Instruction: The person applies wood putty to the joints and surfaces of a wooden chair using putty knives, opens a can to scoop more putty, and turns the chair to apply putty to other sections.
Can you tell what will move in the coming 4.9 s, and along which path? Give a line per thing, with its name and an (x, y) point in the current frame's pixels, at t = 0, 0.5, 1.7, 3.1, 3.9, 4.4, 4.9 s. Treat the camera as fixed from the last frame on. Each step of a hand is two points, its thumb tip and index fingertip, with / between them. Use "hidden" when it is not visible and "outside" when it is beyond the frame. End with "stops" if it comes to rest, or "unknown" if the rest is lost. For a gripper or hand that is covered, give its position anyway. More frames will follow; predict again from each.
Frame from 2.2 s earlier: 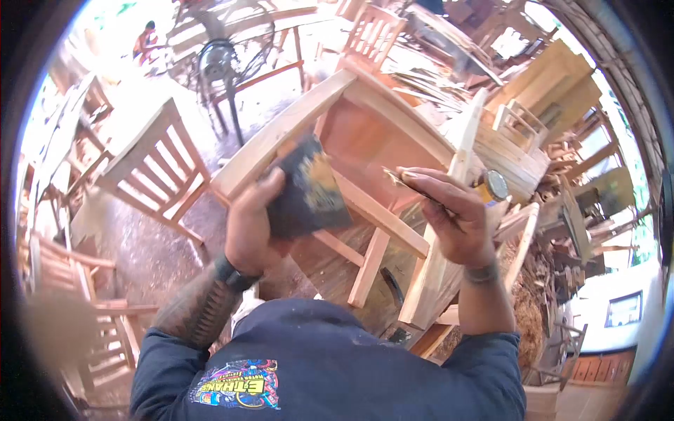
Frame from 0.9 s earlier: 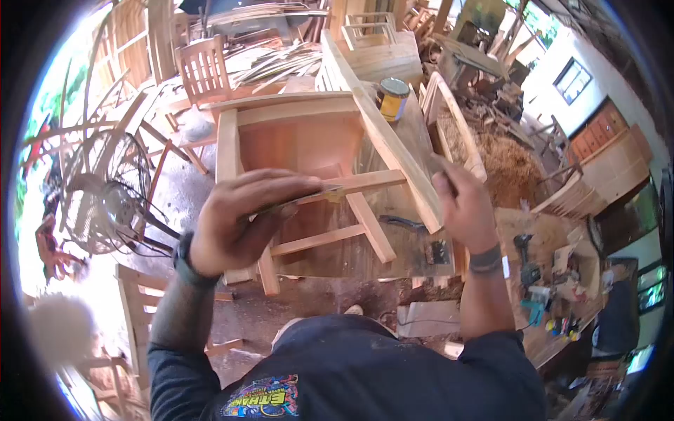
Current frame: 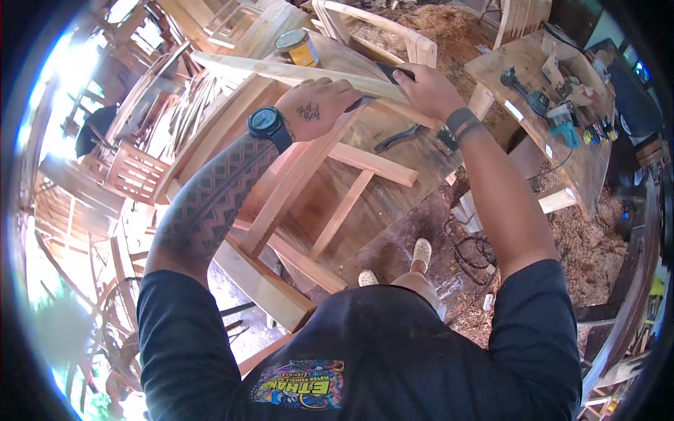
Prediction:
putty-smeared dark scraper blade: (359, 103) (360, 104) (295, 162) (302, 166) (189, 278) (270, 294) (360, 251)
clean dark scraper blade: (392, 73) (391, 76) (391, 77) (392, 76) (398, 67) (436, 251) (396, 225)
left hand: (335, 107)/(355, 95) (338, 106)/(360, 99) (282, 160)/(309, 154) (290, 166)/(309, 167) (171, 292)/(169, 258) (255, 292)/(265, 281) (346, 243)/(365, 236)
right hand: (396, 74)/(398, 71) (394, 78)/(398, 76) (393, 80)/(397, 76) (394, 80)/(398, 76) (404, 71)/(404, 65) (442, 242)/(442, 242) (406, 224)/(399, 221)

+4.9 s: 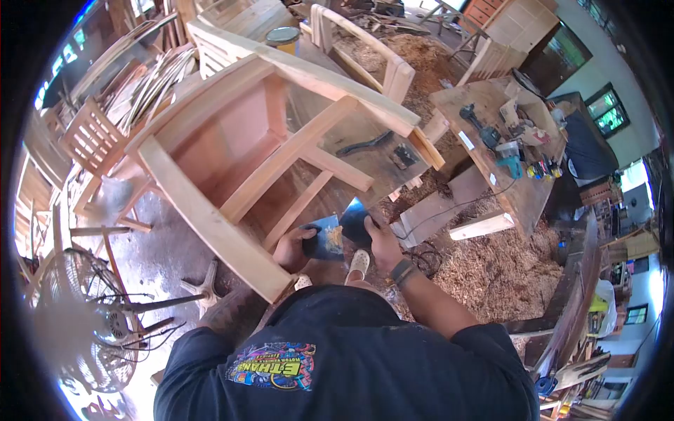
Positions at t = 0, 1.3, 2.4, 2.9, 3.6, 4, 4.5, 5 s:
putty-smeared dark scraper blade: (323, 239) (329, 79) (280, 95) (281, 92) (282, 88) (282, 85) (287, 84) (296, 81)
clean dark scraper blade: (357, 220) (301, 47) (251, 82) (252, 80) (254, 79) (259, 79) (260, 84) (268, 79)
yellow putty can: (282, 42) (282, 42) hidden hidden hidden (333, 73) (390, 155) (395, 161)
round metal can lid: (282, 35) (282, 35) hidden hidden hidden (327, 49) (394, 130) (403, 142)
left hand: (312, 229)/(329, 226) (325, 93)/(323, 75) (277, 97)/(260, 85) (275, 99)/(271, 90) (279, 93)/(266, 82) (278, 84)/(262, 75) (282, 86)/(266, 76) (292, 83)/(274, 71)
right hand: (367, 219)/(358, 217) (397, 128)/(389, 125) (247, 82)/(239, 82) (244, 92)/(234, 92) (265, 84)/(255, 81) (350, 64)/(332, 58) (410, 144)/(376, 121) (412, 162)/(392, 130)

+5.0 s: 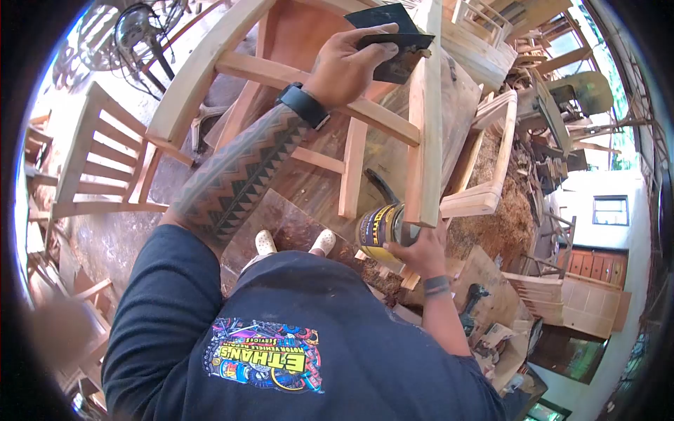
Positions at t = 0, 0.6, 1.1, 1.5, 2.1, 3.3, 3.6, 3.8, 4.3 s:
putty-smeared dark scraper blade: (398, 56) (398, 57) (394, 56) (298, 212) (433, 276) (409, 244) (375, 241) (387, 243) (370, 240)
clean dark scraper blade: (382, 25) (385, 24) (383, 24) (328, 159) (436, 225) (427, 247) (430, 265) (448, 256) (370, 237)
yellow putty can: (385, 232) (384, 233) (398, 231) stops
round metal can lid: (406, 228) (399, 233) (462, 237) (439, 219) (415, 189) stops
left hand: (392, 49)/(398, 31) (389, 51)/(396, 36) (376, 48)/(387, 33) (268, 198)/(298, 178) (416, 264)/(423, 264) (398, 248)/(404, 245) (368, 233)/(374, 234) (379, 235)/(383, 235) (368, 235)/(372, 225)
right hand: (389, 247)/(415, 211) (379, 250)/(404, 216) (448, 243)/(468, 219) (453, 211)/(444, 202) (446, 215)/(438, 214) (431, 248)/(432, 242) (435, 263)/(438, 257) (446, 262)/(452, 250) (418, 275)/(431, 247)

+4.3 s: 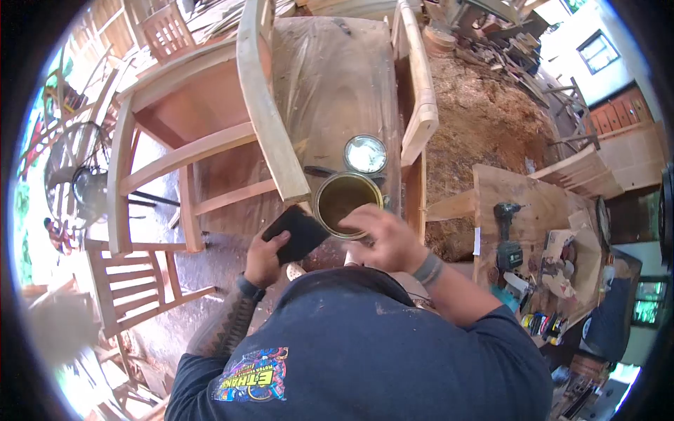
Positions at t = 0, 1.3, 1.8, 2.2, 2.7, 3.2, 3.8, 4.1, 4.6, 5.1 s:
putty-smeared dark scraper blade: (297, 236) (279, 346) (258, 328) (254, 316) (260, 331) (275, 355) (240, 331) (244, 340) (217, 308) (230, 288)
clean dark scraper blade: (295, 233) (279, 346) (258, 328) (254, 316) (260, 331) (275, 355) (240, 331) (244, 340) (217, 308) (230, 288)
yellow putty can: (349, 204) hidden (318, 103) (318, 103) (318, 103) (318, 103) (325, 114) (342, 133) (359, 231) (355, 243)
round metal can lid: (364, 154) (364, 154) (356, 152) (358, 138) (311, 80) hidden hidden hidden (359, 210) (352, 234)
left hand: (287, 233)/(294, 220) (283, 351)/(276, 347) (258, 332)/(254, 326) (252, 318)/(249, 313) (264, 336)/(260, 329) (281, 358)/(278, 353) (244, 337)/(241, 332) (243, 342)/(242, 336) (214, 309)/(214, 302) (229, 287)/(229, 284)
right hand: (350, 245)/(349, 210) (331, 104)/(327, 116) (355, 164)/(357, 130) (355, 153)/(367, 123) (302, 101)/(297, 74) (303, 100)/(298, 79) (309, 110)/(309, 89) (326, 118)/(333, 84) (341, 235)/(353, 183) (336, 256)/(357, 208)

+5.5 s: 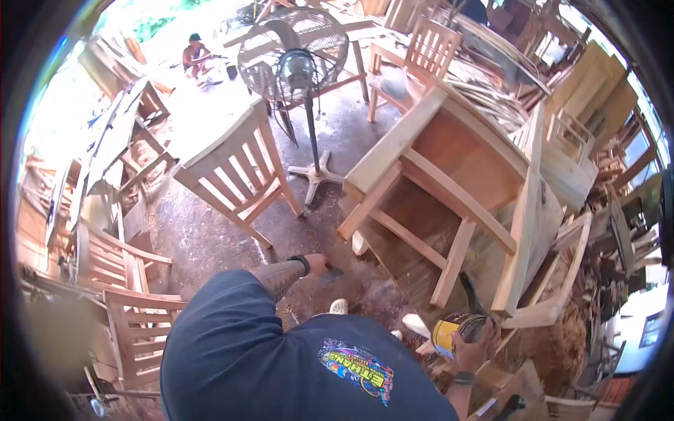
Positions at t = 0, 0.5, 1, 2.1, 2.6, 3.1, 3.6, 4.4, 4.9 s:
putty-smeared dark scraper blade: (331, 274) (301, 288) (313, 285) (454, 318) (463, 315) (465, 315) (464, 314) stops
clean dark scraper blade: (331, 274) (301, 288) (313, 285) (454, 318) (463, 315) (465, 315) (464, 314) stops
yellow putty can: (457, 337) (464, 333) (448, 340) (461, 323) stops
left hand: (327, 273)/(330, 270) (299, 289)/(298, 286) (310, 284)/(309, 281) (444, 310)/(451, 305) (468, 217)/(475, 206) (474, 220)/(477, 212) (437, 274)/(436, 266) (332, 300)/(332, 297) (500, 251)/(501, 246)
right hand: (457, 336)/(492, 319) (462, 337)/(498, 317) (450, 339)/(485, 321) (455, 327)/(452, 320) (468, 323)/(465, 317) (471, 323)/(468, 317) (473, 321)/(469, 315) (473, 314)/(471, 307) (471, 315)/(468, 309)

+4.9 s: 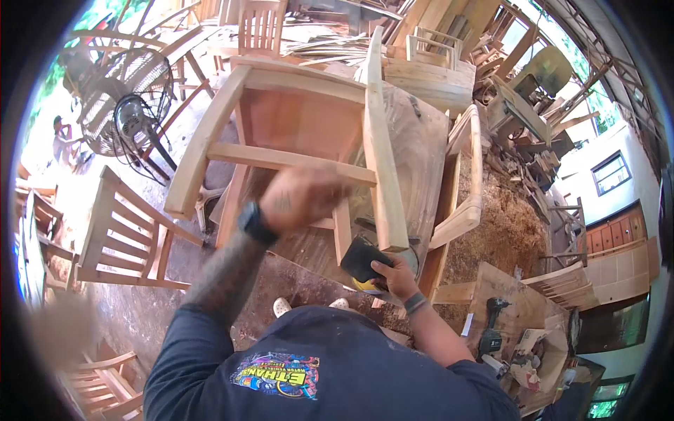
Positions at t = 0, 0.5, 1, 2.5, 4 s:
left hand: (341, 195)/(342, 189) (353, 104)/(352, 102) (357, 104)/(356, 103) (360, 111)/(371, 77) (347, 107)/(361, 88)

